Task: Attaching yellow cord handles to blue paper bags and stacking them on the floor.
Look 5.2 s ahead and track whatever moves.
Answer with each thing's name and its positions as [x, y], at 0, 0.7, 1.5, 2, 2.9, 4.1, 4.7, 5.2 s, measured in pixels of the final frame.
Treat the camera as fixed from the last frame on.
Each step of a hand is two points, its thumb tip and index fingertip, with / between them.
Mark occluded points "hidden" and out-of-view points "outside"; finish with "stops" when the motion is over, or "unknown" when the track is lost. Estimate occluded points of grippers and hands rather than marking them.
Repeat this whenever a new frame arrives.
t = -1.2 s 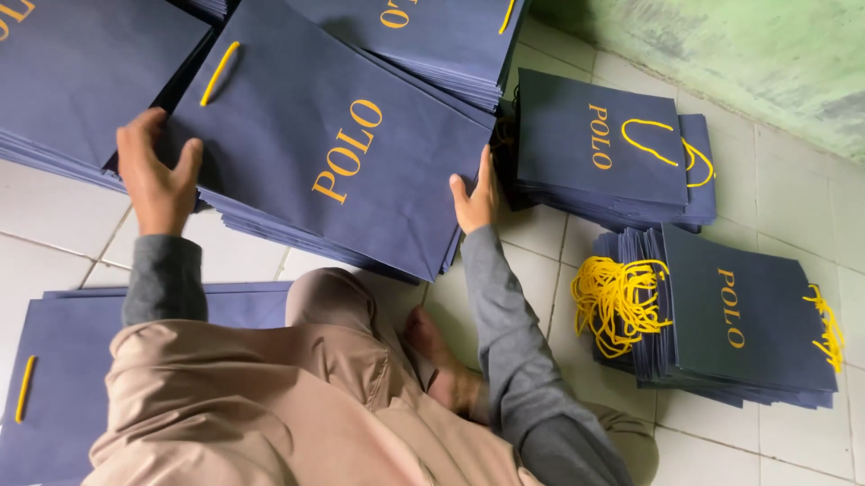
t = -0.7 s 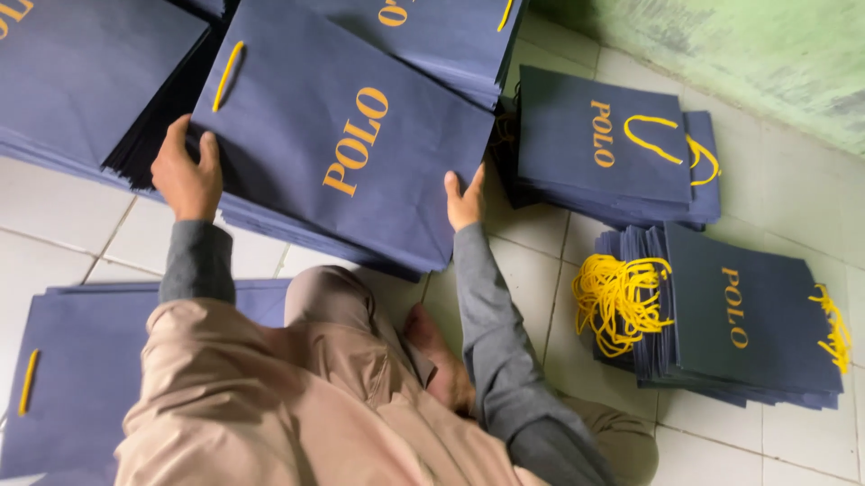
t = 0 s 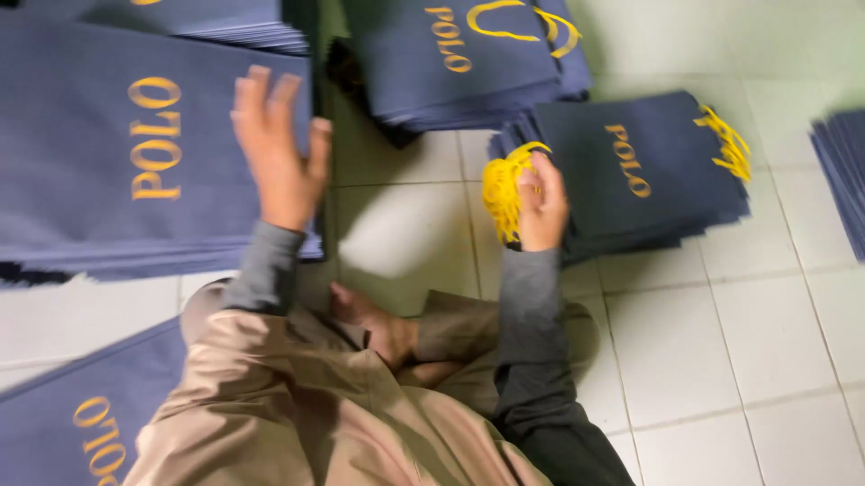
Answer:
small blue POLO paper bag with yellow cord handles: [641, 162] [623, 163] [463, 239] [442, 275] [436, 262] [434, 248] [433, 260] [428, 261]
left hand: [323, 121]/[297, 79] [567, 250]/[570, 228] [351, 199]/[323, 150] [392, 249]/[370, 213] [382, 252]/[389, 227] [375, 254]/[381, 227] [383, 268]/[392, 234] [378, 261]/[388, 232]
right hand: [522, 176]/[535, 154] [615, 219]/[643, 227] [547, 266]/[554, 256] [510, 293]/[523, 270] [447, 342]/[439, 337] [478, 264]/[467, 239] [466, 235]/[463, 227] [463, 246]/[464, 236]

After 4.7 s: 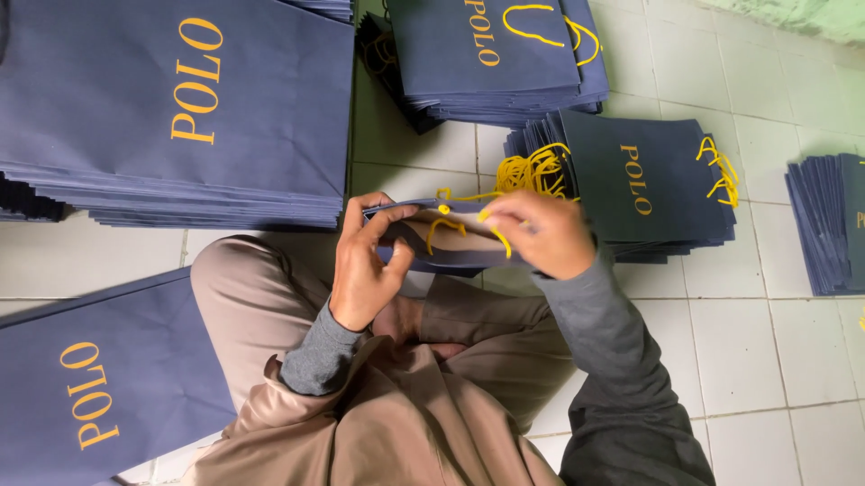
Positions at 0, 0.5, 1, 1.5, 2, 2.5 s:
small blue POLO paper bag with yellow cord handles: [462, 236] [463, 234] [468, 240] [480, 234] [494, 204] [325, 45]
left hand: [400, 242]/[415, 208] [395, 235]/[410, 205] [398, 237]/[415, 209] [399, 229]/[414, 197] [432, 206]/[425, 161] outside
right hand: [487, 219]/[486, 210] [491, 226]/[495, 216] [538, 205]/[522, 215] [601, 184]/[591, 191] [580, 235]/[572, 197] [449, 197]/[430, 163]

